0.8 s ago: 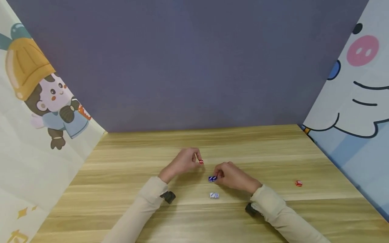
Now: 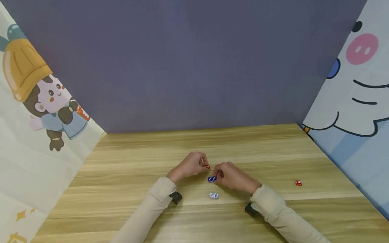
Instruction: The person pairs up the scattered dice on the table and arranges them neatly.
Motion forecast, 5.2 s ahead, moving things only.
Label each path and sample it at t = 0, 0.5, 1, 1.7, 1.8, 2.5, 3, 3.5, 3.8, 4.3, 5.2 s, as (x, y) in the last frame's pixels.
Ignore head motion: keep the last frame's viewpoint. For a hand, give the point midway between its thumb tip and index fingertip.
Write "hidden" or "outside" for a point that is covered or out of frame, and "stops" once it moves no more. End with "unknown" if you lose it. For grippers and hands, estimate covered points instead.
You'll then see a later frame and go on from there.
right hand: (215, 182) (215, 182) (215, 182) (215, 182) (215, 182) (237, 178) (265, 178) (291, 177) (297, 179) (298, 186) (301, 188)

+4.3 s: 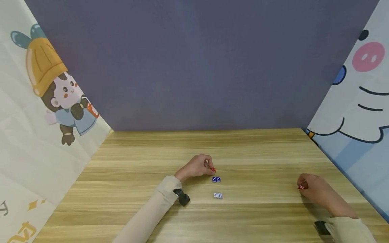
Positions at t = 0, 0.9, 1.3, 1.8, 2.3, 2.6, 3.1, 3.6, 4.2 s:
red die with white pips: (301, 187) (302, 187) (301, 187) (294, 183) (276, 173) (260, 168) (241, 164) (223, 166) (216, 168)
right hand: (303, 189) (305, 191) (304, 191) (296, 188) (278, 179) (263, 173) (245, 168) (226, 171) (220, 171)

